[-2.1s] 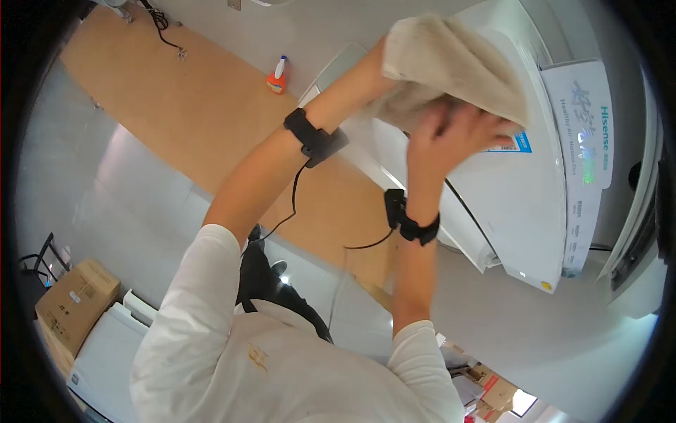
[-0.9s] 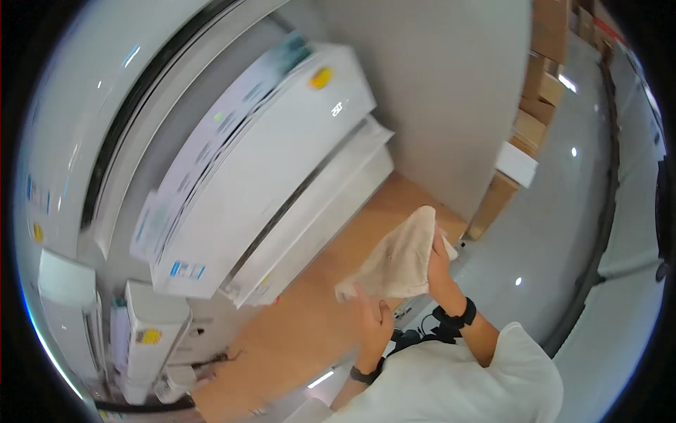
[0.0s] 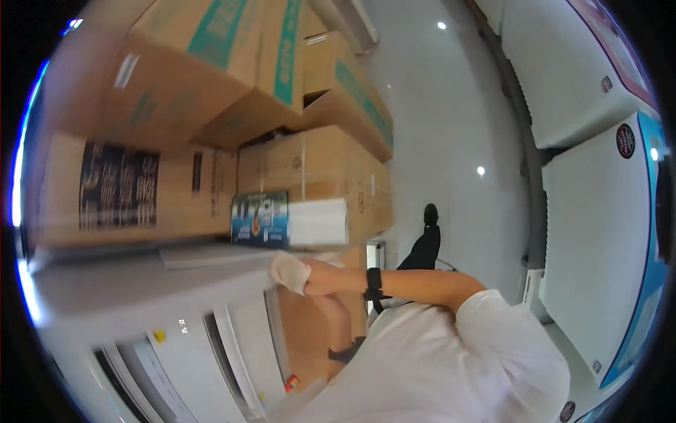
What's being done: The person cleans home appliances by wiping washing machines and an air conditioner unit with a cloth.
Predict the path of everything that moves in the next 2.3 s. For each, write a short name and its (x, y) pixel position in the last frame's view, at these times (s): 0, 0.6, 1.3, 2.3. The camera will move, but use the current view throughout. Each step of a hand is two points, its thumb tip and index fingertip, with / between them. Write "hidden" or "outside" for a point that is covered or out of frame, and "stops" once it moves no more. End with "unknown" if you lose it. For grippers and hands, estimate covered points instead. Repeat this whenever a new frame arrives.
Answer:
beige cloth: (289, 272) (484, 11) (556, 8) (584, 27)
left hand: (311, 282)/(311, 270) (446, 20)/(438, 2) outside unknown
right hand: (295, 281)/(286, 272) (492, 18)/(501, 7) (583, 14)/(587, 13) (602, 32)/(606, 37)

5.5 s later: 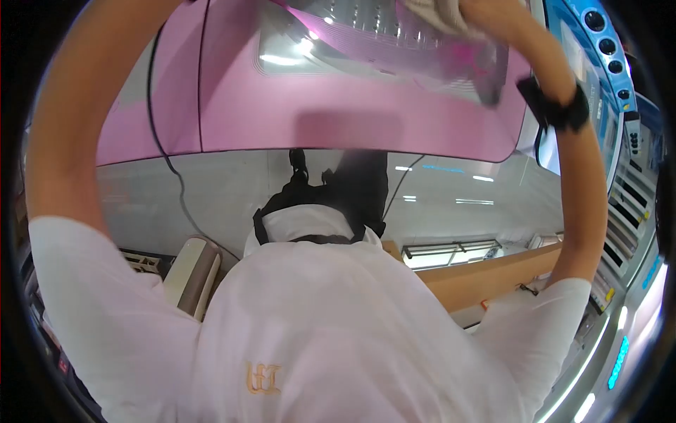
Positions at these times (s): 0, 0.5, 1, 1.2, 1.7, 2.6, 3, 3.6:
beige cloth: hidden hidden outside (243, 30) (209, 69) (165, 119) (143, 106) (118, 91)

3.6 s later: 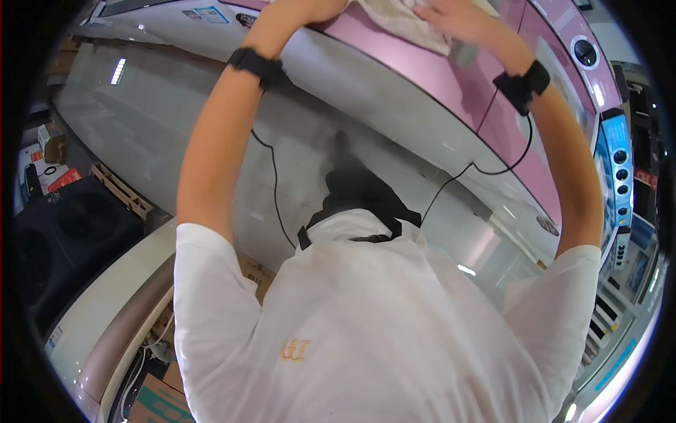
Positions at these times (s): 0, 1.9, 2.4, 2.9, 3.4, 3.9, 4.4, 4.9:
beige cloth: (407, 21) outside outside (441, 46) (504, 26) (467, 21) outside outside
left hand: outside outside outside (369, 46)/(398, 59) (467, 1)/(479, 8) (417, 11)/(443, 23) (276, 0)/outside (153, 9)/outside
right hand: (429, 15)/(423, 4) outside (481, 39)/(458, 18) (482, 114)/(457, 92) (511, 11)/outside (505, 59)/(487, 38) outside outside

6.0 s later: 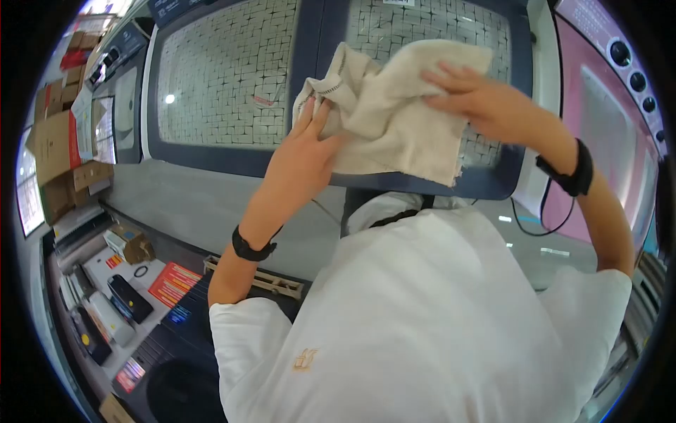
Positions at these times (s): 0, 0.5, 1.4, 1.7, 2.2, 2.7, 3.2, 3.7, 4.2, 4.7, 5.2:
beige cloth: (391, 111) (416, 82) (394, 119) (369, 90) (273, 96) (227, 118) (221, 138) (244, 146) (289, 151) (316, 163) (201, 151)
left hand: (325, 148)/(353, 127) (365, 82)/(394, 80) (311, 151)/(340, 130) (328, 102)/(348, 80) (236, 128)/(238, 96) (200, 145)/(197, 123) (199, 158)/(196, 137) (228, 168)/(227, 145) (269, 175)/(273, 155) (297, 181)/(301, 164) (179, 155)/(177, 139)
right hand: (473, 113)/(427, 100) (461, 118)/(423, 93) (454, 176)/(438, 141) (405, 135)/(385, 113) (339, 71)/(315, 55) (270, 102)/(253, 91) (261, 132)/(239, 120) (281, 166)/(267, 149) (330, 158)/(319, 130) (335, 169)/(335, 141) (216, 152)/(212, 119)

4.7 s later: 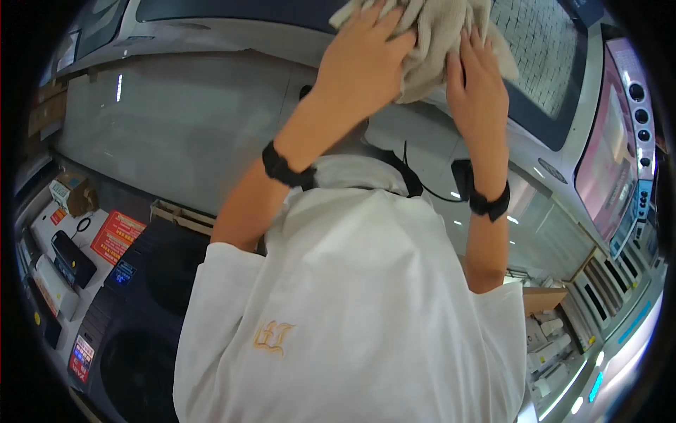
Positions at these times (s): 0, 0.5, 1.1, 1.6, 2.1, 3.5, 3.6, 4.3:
beige cloth: (435, 40) outside outside outside outside outside outside outside
left hand: (400, 52)/(419, 33) outside outside outside outside unknown
right hand: (452, 56)/(461, 29) outside outside outside outside unknown

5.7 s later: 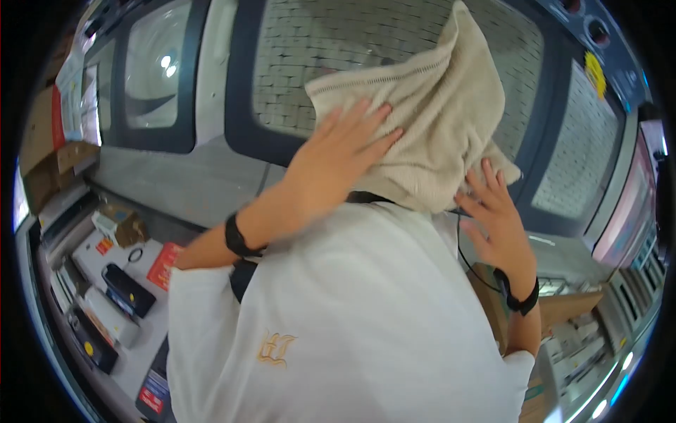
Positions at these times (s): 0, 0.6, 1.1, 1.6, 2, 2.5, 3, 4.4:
beige cloth: (428, 122) (278, 90) (151, 129) (159, 102) (163, 95) (157, 104) (142, 112) (130, 100)
left hand: (360, 156)/(399, 128) (281, 136)/(265, 106) (153, 148)/(145, 132) (146, 119)/(133, 107) (144, 122)/(131, 109) (147, 131)/(137, 114) (142, 126)/(129, 111) (140, 130)/(135, 112)
right hand: (469, 218)/(460, 191) (334, 133)/(318, 129) (176, 130)/(169, 124) (169, 78)/(162, 72) (172, 35)/(167, 32) (169, 44)/(165, 48) (145, 94)/(152, 91) (130, 72)/(130, 70)

